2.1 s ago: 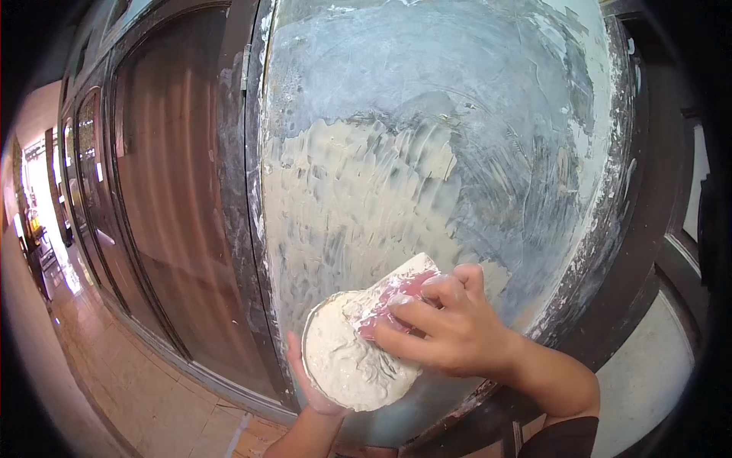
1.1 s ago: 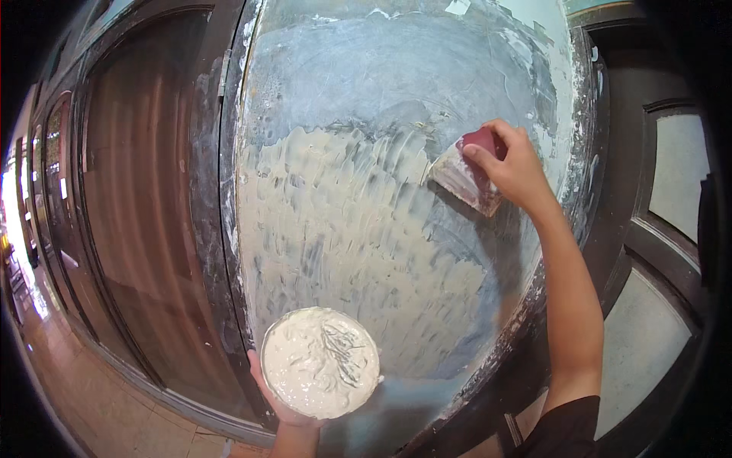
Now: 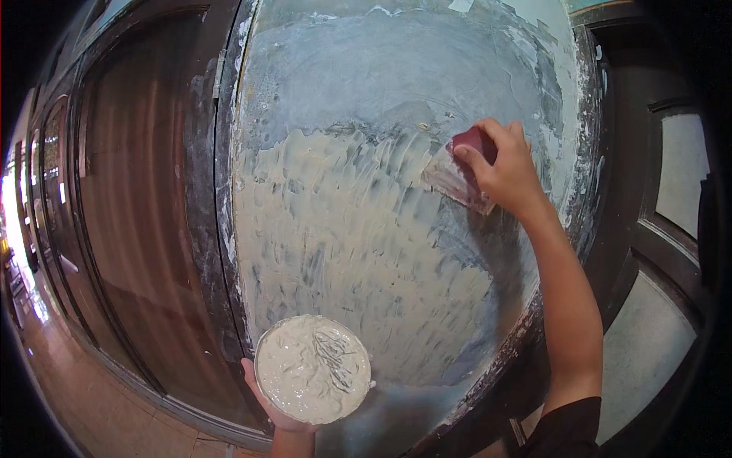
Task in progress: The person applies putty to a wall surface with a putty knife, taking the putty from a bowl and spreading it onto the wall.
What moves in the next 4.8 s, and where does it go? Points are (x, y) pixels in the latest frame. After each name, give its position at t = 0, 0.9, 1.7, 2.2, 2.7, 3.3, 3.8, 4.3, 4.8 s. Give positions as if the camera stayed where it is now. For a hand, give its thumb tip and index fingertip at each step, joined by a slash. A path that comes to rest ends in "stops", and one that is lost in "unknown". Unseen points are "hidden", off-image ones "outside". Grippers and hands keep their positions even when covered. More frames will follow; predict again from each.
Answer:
round bowl of white putty: (312, 370) (306, 371) (300, 380) (306, 385) (333, 404) (338, 433) (327, 445) (315, 440) (321, 440)
red putty knife: (462, 172) (462, 178) (472, 184) (444, 259) (408, 356) (410, 406) (378, 451) (362, 442) (370, 432)
left hand: (240, 360)/(302, 326) (232, 362)/(290, 328) (228, 371)/(280, 338) (235, 374)/(295, 344) (271, 383)/(340, 362) (297, 420)/(337, 410) (287, 431)/(326, 422) (278, 425)/(312, 417) (285, 422)/(317, 416)
right hand: (460, 152)/(474, 130) (461, 157)/(474, 140) (472, 164)/(486, 146) (455, 237)/(456, 215) (406, 338)/(412, 333) (418, 406)/(419, 397) outside/(366, 455) outside/(347, 449) (365, 449)/(354, 441)

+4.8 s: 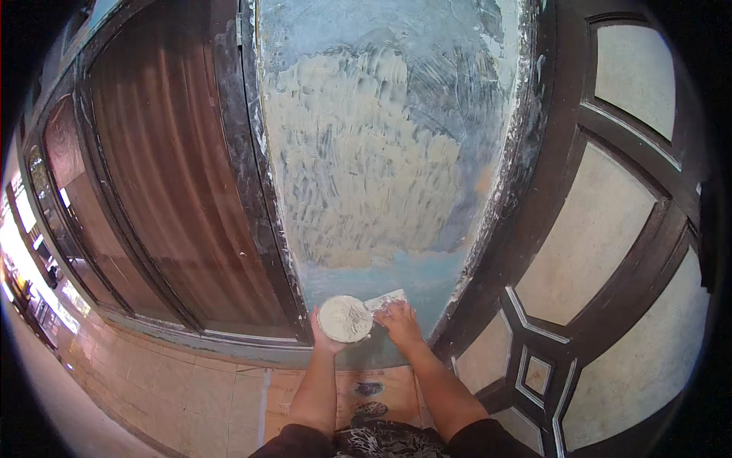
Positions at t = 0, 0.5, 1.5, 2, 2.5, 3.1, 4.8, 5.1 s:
round bowl of white putty: (345, 319) (350, 324) (358, 322) (358, 324) (360, 326) (356, 329) (363, 331) (364, 332)
red putty knife: (387, 305) (387, 303) (388, 304) (385, 304) (385, 305) (377, 304) (388, 265) (388, 268)
left hand: (313, 306)/(340, 297) (322, 306)/(351, 303) (332, 304)/(362, 302) (333, 305)/(360, 304) (335, 308)/(362, 307) (331, 310)/(357, 308) (329, 326)/(353, 313) unknown
right hand: (384, 322)/(374, 315) (387, 322)/(376, 316) (386, 322)/(377, 314) (381, 322)/(373, 316) (381, 322)/(373, 316) (377, 322)/(365, 315) (395, 265)/(396, 260) (396, 266)/(396, 260)

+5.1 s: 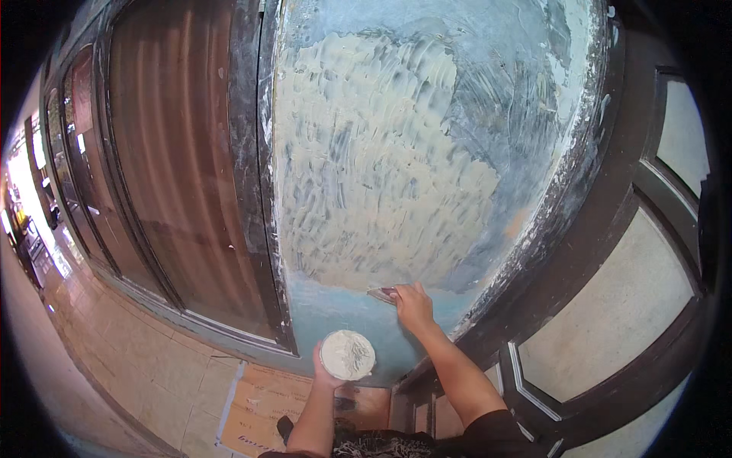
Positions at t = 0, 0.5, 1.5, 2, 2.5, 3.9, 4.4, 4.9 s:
round bowl of white putty: (345, 355) (347, 357) (342, 359) (337, 353) (340, 341) stops
red putty knife: (385, 294) (383, 291) (382, 285) (382, 284) (367, 319) (365, 318) (365, 319) (358, 317)
right hand: (394, 294)/(396, 288) (391, 294)/(392, 287) (390, 288)/(392, 283) (394, 286)/(395, 280) (374, 331)/(362, 330) (372, 329)/(363, 327) (370, 329)/(360, 328) (359, 331)/(348, 329)

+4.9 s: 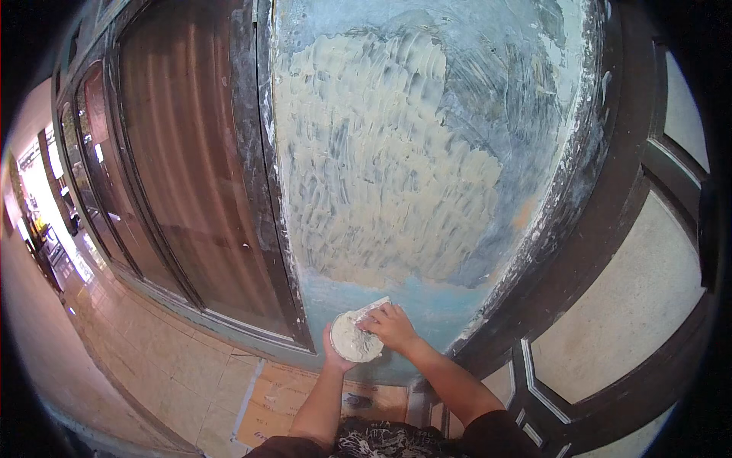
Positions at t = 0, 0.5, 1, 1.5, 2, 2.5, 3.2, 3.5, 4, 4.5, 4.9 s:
red putty knife: (371, 313) (387, 296) (399, 288) (404, 284) (403, 280) (403, 282) (398, 289) (403, 289) (399, 293) (400, 295) (405, 276)
right hand: (372, 327)/(361, 324) (395, 302)/(390, 296) (409, 292)/(410, 287) (413, 288)/(415, 283) (413, 285)/(414, 281) (412, 286)/(413, 283) (408, 293)/(408, 287) (413, 289)/(415, 286) (410, 292)/(410, 289) (411, 296)/(411, 291) (417, 278)/(417, 274)

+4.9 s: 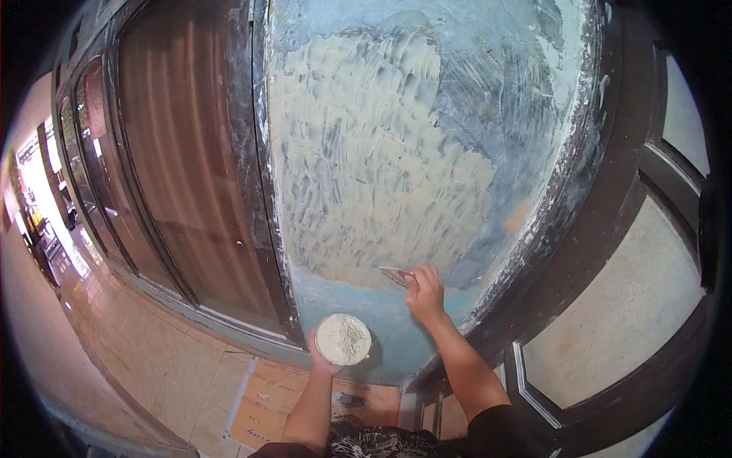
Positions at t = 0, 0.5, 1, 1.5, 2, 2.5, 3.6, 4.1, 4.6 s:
round bowl of white putty: (343, 339) (345, 326) (341, 325) (337, 330) (326, 338) (329, 335) (333, 328) (335, 331) (337, 334)
red putty knife: (398, 276) (372, 307) (368, 307) (371, 305) (404, 291) (403, 290) (361, 314) stops
left hand: (313, 327)/(340, 317) (313, 314)/(345, 303) (312, 311)/(344, 302) (304, 313)/(338, 306) (293, 322)/(326, 315) (297, 319)/(328, 313) (301, 311)/(336, 305) stops
right hand: (410, 278)/(411, 275) (378, 317)/(368, 317) (369, 321)/(360, 318) (378, 316)/(369, 311) (415, 290)/(416, 285) (414, 289)/(414, 284) (370, 322)/(358, 319) (359, 326)/(350, 321) (360, 324)/(354, 319)

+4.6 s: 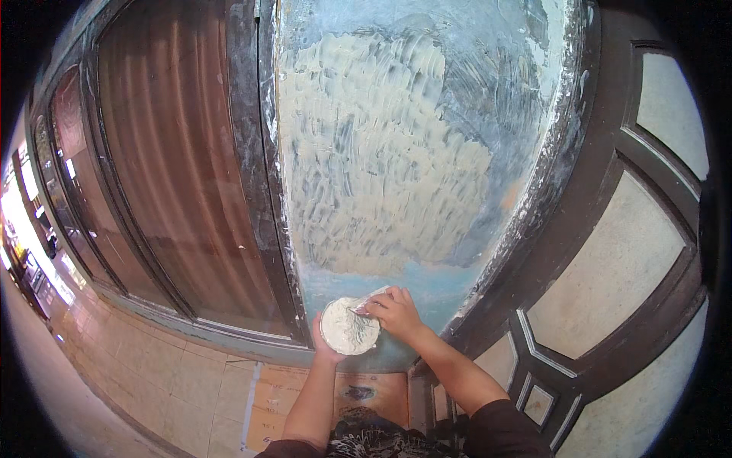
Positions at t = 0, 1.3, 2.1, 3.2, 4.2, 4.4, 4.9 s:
round bowl of white putty: (350, 326) (343, 329) (333, 326) (326, 325) (315, 326) stops
red putty knife: (369, 301) (409, 277) (405, 275) (406, 265) (409, 265) (413, 273) (415, 271)
left hand: (316, 311)/(347, 302) (309, 317)/(341, 305) (300, 315)/(328, 303) (291, 314)/(320, 301) (280, 316)/(308, 303) stops
right hand: (374, 312)/(367, 308) (421, 284)/(418, 277) (415, 277)/(415, 270) (418, 269)/(417, 262) (420, 270)/(419, 264) (423, 274)/(423, 268) (424, 271)/(425, 266)

